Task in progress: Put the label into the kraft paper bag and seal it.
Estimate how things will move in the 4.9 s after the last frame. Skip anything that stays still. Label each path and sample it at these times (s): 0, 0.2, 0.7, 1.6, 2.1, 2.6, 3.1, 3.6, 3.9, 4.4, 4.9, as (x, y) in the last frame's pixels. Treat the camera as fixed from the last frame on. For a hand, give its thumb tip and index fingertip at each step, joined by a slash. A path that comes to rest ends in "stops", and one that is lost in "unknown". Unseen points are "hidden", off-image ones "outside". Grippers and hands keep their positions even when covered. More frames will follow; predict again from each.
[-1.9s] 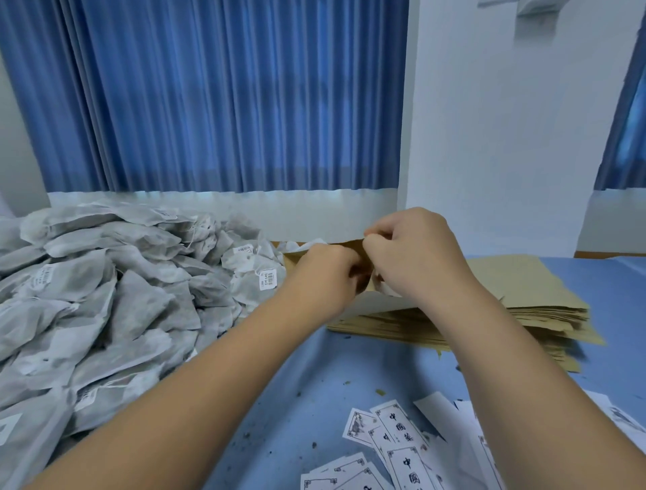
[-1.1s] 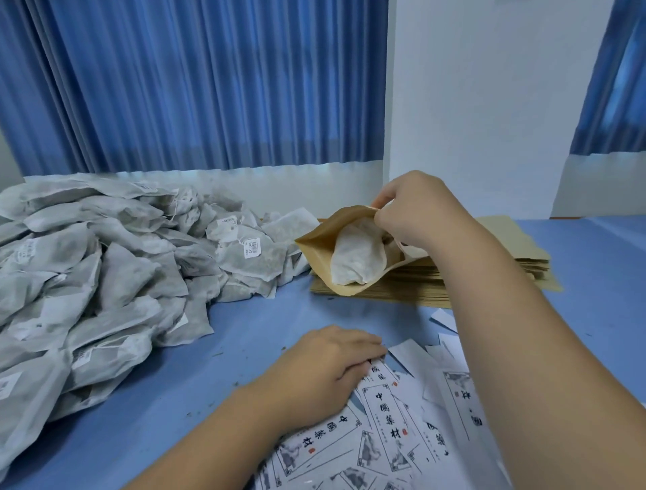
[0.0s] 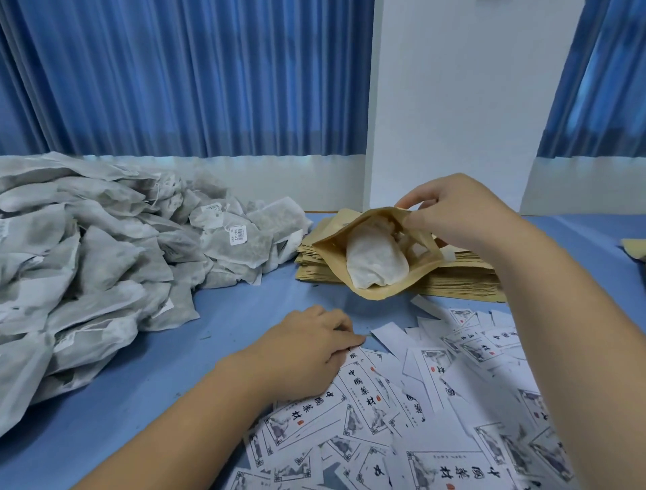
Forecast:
kraft paper bag: (373, 251) (376, 250) (376, 250) (378, 251) (399, 248) (380, 230) (386, 244) (387, 238) (400, 266) (443, 292) (410, 337)
small white bag: (376, 256) (378, 254) (378, 254) (378, 256) (393, 253) (391, 251) (388, 249) (384, 250) (400, 274) (453, 335) hidden
printed paper label: (358, 360) (354, 363) (352, 361) (358, 316) (368, 263) hidden hidden hidden hidden hidden hidden
left hand: (349, 344)/(372, 329) (349, 363)/(360, 339) (348, 365)/(348, 344) (361, 296)/(335, 294) (381, 250)/(377, 254) (418, 240)/(421, 242) (380, 264)/(364, 289) (360, 323)/(363, 333) (350, 324)/(356, 293) (488, 387)/(473, 379) (433, 345)/(423, 314)
right hand: (404, 218)/(392, 215) (408, 216)/(397, 216) (408, 218)/(396, 215) (405, 219)/(395, 215) (412, 215)/(400, 211) (411, 213)/(401, 208) (417, 209)/(405, 207) (426, 207)/(407, 206) (429, 224)/(420, 233) (498, 286)/(470, 270) (512, 327)/(471, 299)

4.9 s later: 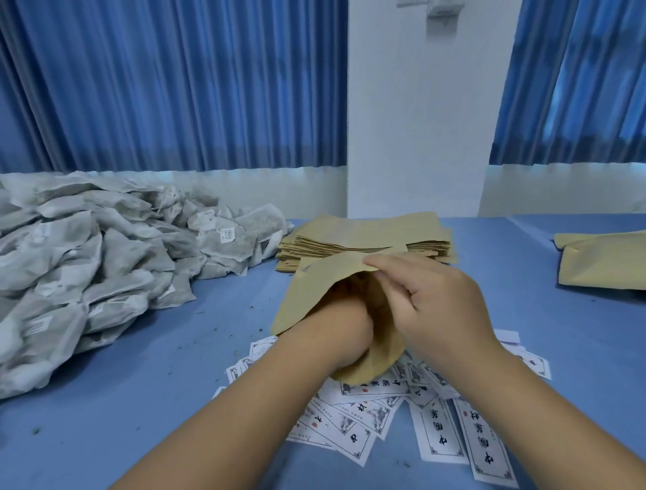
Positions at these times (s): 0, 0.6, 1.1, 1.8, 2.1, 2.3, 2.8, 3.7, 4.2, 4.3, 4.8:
kraft paper bag: (338, 293) (328, 329) (324, 330) (318, 329) (319, 330) (317, 333) (319, 338) (318, 325) stops
left hand: (361, 302)/(360, 284) (299, 349)/(307, 289) (310, 412)/(326, 356) (303, 397)/(319, 382) (309, 418)/(315, 378) (315, 425)/(317, 362) (269, 423)/(303, 401) (242, 389)/(249, 385) (238, 379)/(238, 383) (237, 383)/(240, 381) (235, 388)/(248, 378)
right hand: (383, 273)/(364, 260) (350, 334)/(329, 308) (355, 407)/(323, 365) (348, 406)/(352, 406) (360, 390)/(375, 408) (364, 369)/(376, 386) (371, 404)/(354, 402) (368, 384)/(369, 386) (401, 376)/(384, 370) (400, 377)/(386, 371) (400, 384)/(385, 380)

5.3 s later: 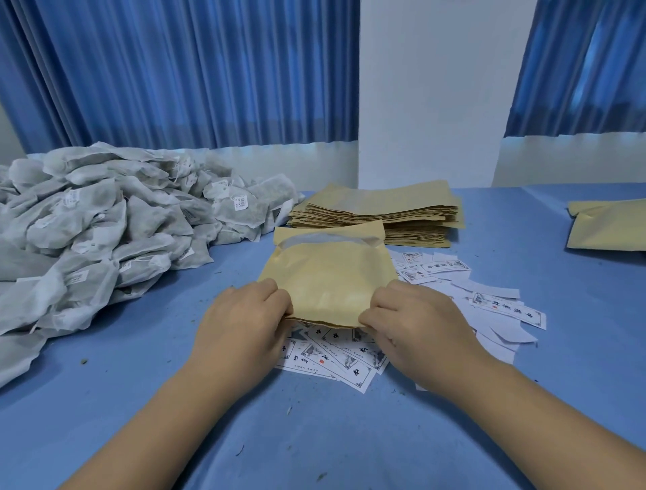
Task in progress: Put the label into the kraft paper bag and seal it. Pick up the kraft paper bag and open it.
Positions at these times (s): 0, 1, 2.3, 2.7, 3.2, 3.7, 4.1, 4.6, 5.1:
kraft paper bag: (329, 276) (330, 278) (332, 269) (336, 279) (450, 233) outside outside outside outside
left hand: (275, 334)/(277, 325) (331, 341)/(330, 335) (284, 314)/(291, 306) (278, 289)/(285, 297) (361, 261)/(365, 259) outside outside outside outside
right hand: (382, 328)/(380, 334) (363, 329)/(371, 337) (390, 261)/(387, 266) (390, 318)/(368, 262) (523, 283)/(516, 227) outside outside outside outside

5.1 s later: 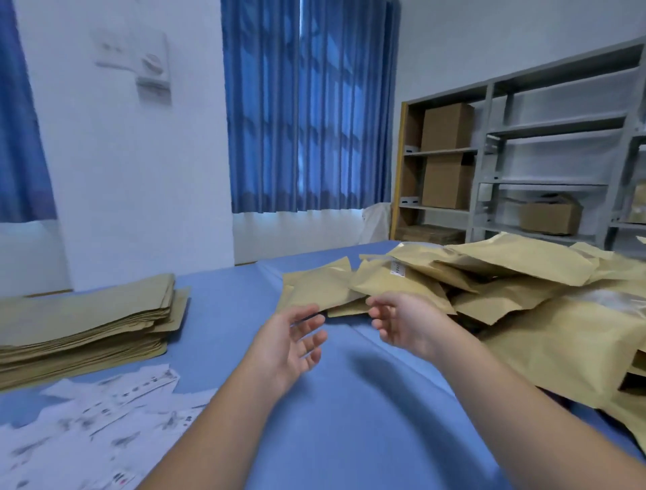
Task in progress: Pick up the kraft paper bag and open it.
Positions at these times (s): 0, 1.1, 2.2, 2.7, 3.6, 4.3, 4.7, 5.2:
kraft paper bag: (81, 306) (0, 326) (32, 422) outside outside outside outside outside
left hand: (316, 314)/(322, 310) outside outside outside outside outside outside outside
right hand: (371, 303)/(367, 306) (74, 322)/(63, 302) outside outside outside outside outside outside

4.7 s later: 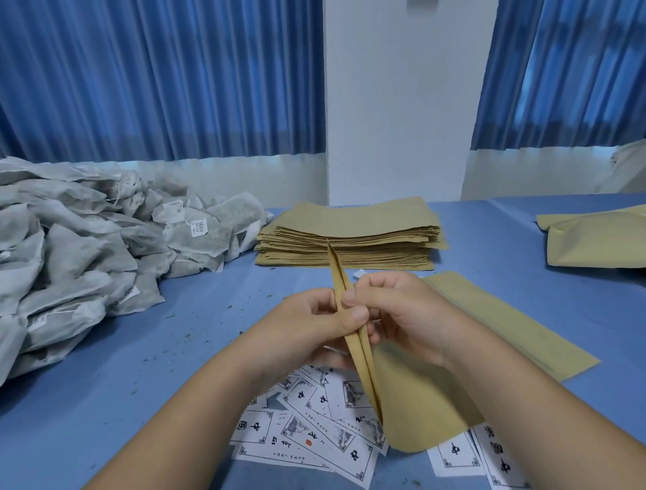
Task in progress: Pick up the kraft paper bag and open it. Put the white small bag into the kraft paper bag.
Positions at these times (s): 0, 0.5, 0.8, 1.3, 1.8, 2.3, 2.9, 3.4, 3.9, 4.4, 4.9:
kraft paper bag: (464, 354) (469, 358) (473, 363) (452, 366) (403, 326) (372, 326) (345, 328) (339, 327) (357, 335) (361, 340) (363, 317)
small white bag with tag: hidden hidden hidden hidden hidden (117, 235) (117, 235) (84, 246) (139, 221) (229, 264) (238, 281)
left hand: (370, 314)/(363, 321) (361, 325)/(355, 319) (346, 325)/(361, 315) (339, 308)/(343, 295) (322, 302)/(322, 305) (297, 315)/(296, 302) (149, 263)/(158, 239) (87, 268)/(93, 251) (164, 217)/(163, 175) (243, 273)/(246, 231) (242, 284)/(260, 255)
right hand: (338, 299)/(358, 309) (364, 300)/(378, 301) (369, 295)/(383, 297) (351, 308)/(365, 314) (332, 243)/(345, 257) (307, 254)/(313, 260) (285, 258)/(291, 261) (283, 268)/(290, 269) (289, 266)/(294, 269) (277, 264)/(277, 279) (296, 266)/(302, 273)

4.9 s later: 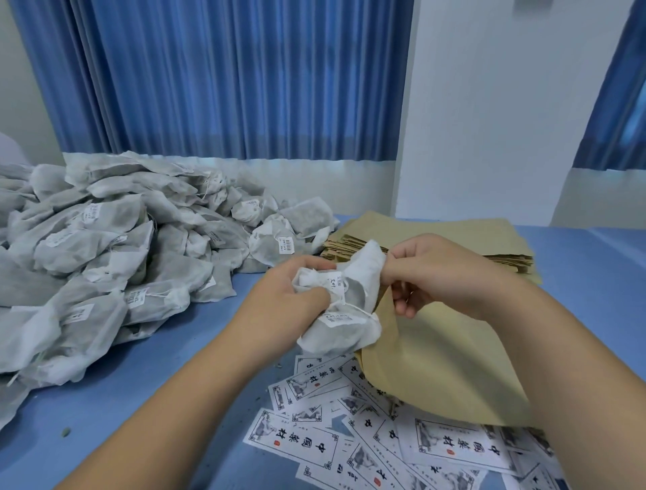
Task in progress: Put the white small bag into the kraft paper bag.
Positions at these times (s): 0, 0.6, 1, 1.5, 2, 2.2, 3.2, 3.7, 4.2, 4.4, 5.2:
kraft paper bag: (449, 354) (437, 372) (443, 355) (426, 332) (449, 237) (427, 200) (410, 254) (410, 254) (410, 254) (409, 256) (412, 250)
small white bag with tag: (341, 303) (325, 324) (341, 298) (344, 272) hidden hidden (402, 248) stops
small white bag: hidden hidden (268, 284) (268, 284) (268, 284) (268, 284) (268, 284) (268, 284) (268, 284) (341, 322) (341, 288)
small white bag with tag: hidden hidden hidden hidden hidden (227, 249) (291, 243) (317, 285) (339, 303) (346, 304) (330, 276)
left hand: (323, 297)/(341, 268) (319, 294)/(320, 286) (354, 302)/(367, 279) (354, 302)/(354, 319) (341, 265)/(351, 278) (364, 253)/(377, 247) (271, 256)/(280, 226) (297, 293)/(307, 279) (335, 307)/(317, 299) (332, 309)/(332, 281) (319, 297)/(326, 263)
right hand: (376, 284)/(383, 293) (351, 297)/(364, 303) (365, 277)/(374, 286) (353, 262)/(371, 271) (349, 233)/(366, 243) (369, 206)/(382, 221) (383, 232)/(406, 235) (381, 236)/(405, 238) (383, 239)/(402, 239) (382, 241)/(401, 241) (385, 234)/(388, 236)

